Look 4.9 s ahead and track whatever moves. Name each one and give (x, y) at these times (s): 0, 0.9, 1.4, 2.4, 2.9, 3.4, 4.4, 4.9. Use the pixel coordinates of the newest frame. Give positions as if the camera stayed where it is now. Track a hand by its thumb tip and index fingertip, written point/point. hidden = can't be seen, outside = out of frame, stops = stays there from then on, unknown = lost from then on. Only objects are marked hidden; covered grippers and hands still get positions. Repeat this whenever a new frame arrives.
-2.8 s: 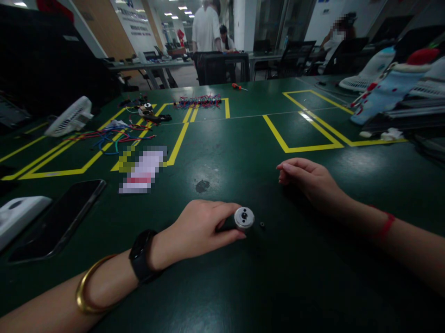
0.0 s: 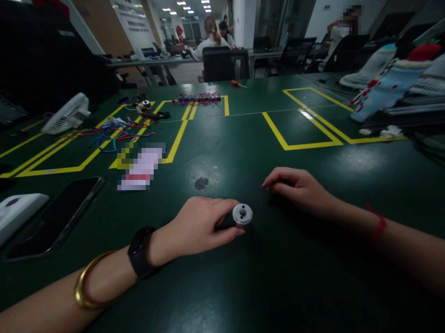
small dark metal nut: (243, 212) (255, 202) (262, 219) (262, 220) (262, 220) (248, 201) (242, 212) (242, 212)
right hand: (272, 188)/(264, 188) (261, 206)/(256, 204) (268, 217)/(259, 213) (282, 167)/(278, 172) (275, 222)/(260, 207) (255, 204)/(249, 199) (275, 169)/(273, 173) (277, 168)/(275, 171)

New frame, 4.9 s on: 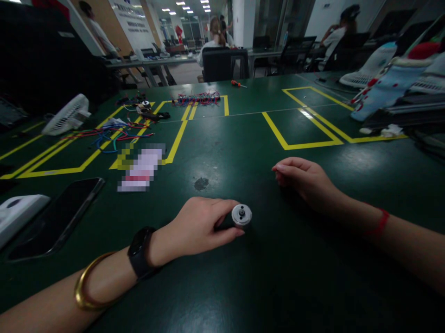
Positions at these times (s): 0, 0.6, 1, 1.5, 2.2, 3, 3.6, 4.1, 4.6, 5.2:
small dark metal nut: (242, 212) (242, 212) (243, 206) (262, 222) (264, 221) (264, 221) (243, 211) stops
left hand: (240, 232)/(244, 213) (242, 231)/(238, 220) (243, 232)/(238, 220) (242, 233)/(245, 214) (242, 233)/(246, 212) (242, 233)/(246, 212) (242, 231)/(238, 220) (241, 232)/(242, 217) (242, 232)/(245, 214) (242, 232)/(240, 218)
right hand: (277, 168)/(275, 171) (256, 210)/(249, 206) (251, 207)/(245, 204) (267, 224)/(261, 223) (283, 165)/(279, 168) (277, 223)/(264, 214) (252, 216)/(242, 209) (266, 209)/(256, 207) (282, 161)/(279, 165) (262, 207)/(250, 201)

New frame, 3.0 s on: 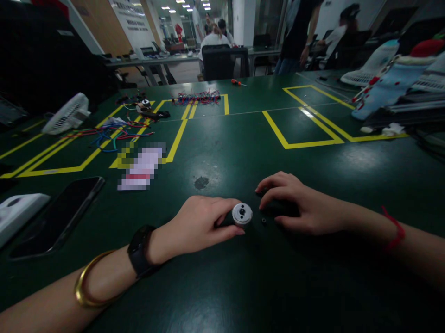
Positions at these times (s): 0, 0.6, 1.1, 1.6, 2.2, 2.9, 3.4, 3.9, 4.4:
small dark metal nut: (264, 220) (243, 210) (242, 211) (242, 211) (242, 211) (248, 200) (260, 221) stops
left hand: (242, 231)/(246, 211) (242, 230)/(238, 219) (241, 231)/(242, 215) (242, 231)/(245, 213) (242, 231)/(240, 217) (243, 231)/(239, 218) (242, 232)/(243, 215) stops
right hand: (277, 222)/(264, 213) (252, 215)/(242, 208) (266, 208)/(256, 206) (282, 160)/(279, 164) (262, 206)/(250, 200) (254, 202)/(249, 199) (267, 226)/(259, 224) (287, 161)/(284, 165) (277, 174)/(278, 177)

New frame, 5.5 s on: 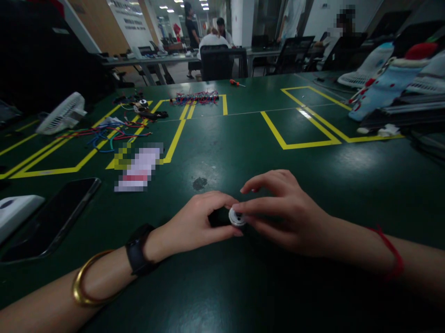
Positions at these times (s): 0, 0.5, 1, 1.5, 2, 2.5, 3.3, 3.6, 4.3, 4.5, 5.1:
small dark metal nut: (238, 213) (239, 212) (239, 213) (239, 213) (239, 213) (245, 200) (261, 220) (261, 221) (261, 221) (261, 221) (242, 207)
right hand: (252, 220)/(236, 210) (258, 221)/(245, 214) (277, 165)/(276, 168) (272, 172)/(269, 175) (248, 222)/(240, 215) (252, 202)/(247, 200) (267, 222)/(259, 221) (280, 169)/(277, 170) (278, 165)/(276, 167) (271, 190)/(268, 187) (249, 211)/(243, 204)

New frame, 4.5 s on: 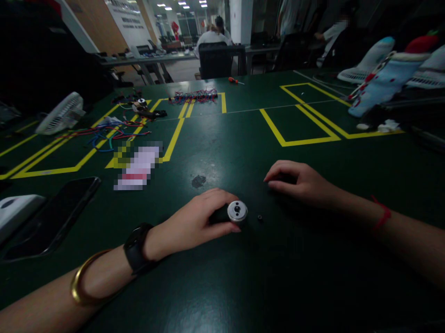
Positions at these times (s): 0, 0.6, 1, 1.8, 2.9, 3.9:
small dark metal nut: (259, 217) (240, 203) (238, 209) stops
right hand: (270, 186)/(267, 184) (247, 208)/(241, 200) (253, 218)/(236, 206) (276, 163)/(273, 167) (274, 163)/(271, 168) (242, 207)/(238, 204)

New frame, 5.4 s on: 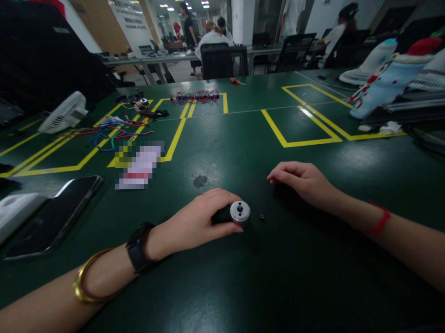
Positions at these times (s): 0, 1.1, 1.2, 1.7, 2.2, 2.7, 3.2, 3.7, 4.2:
small dark metal nut: (262, 217) (240, 207) (240, 209) (240, 208) (240, 208) (240, 208) (241, 206) (254, 198) (258, 217)
right hand: (272, 173)/(270, 180) (247, 211)/(241, 206) (249, 214)/(238, 207) (271, 175)/(267, 179) (276, 164)/(273, 168) (275, 166)/(272, 170) (252, 214)/(241, 203) (259, 201)/(254, 199) (265, 221)/(257, 217)

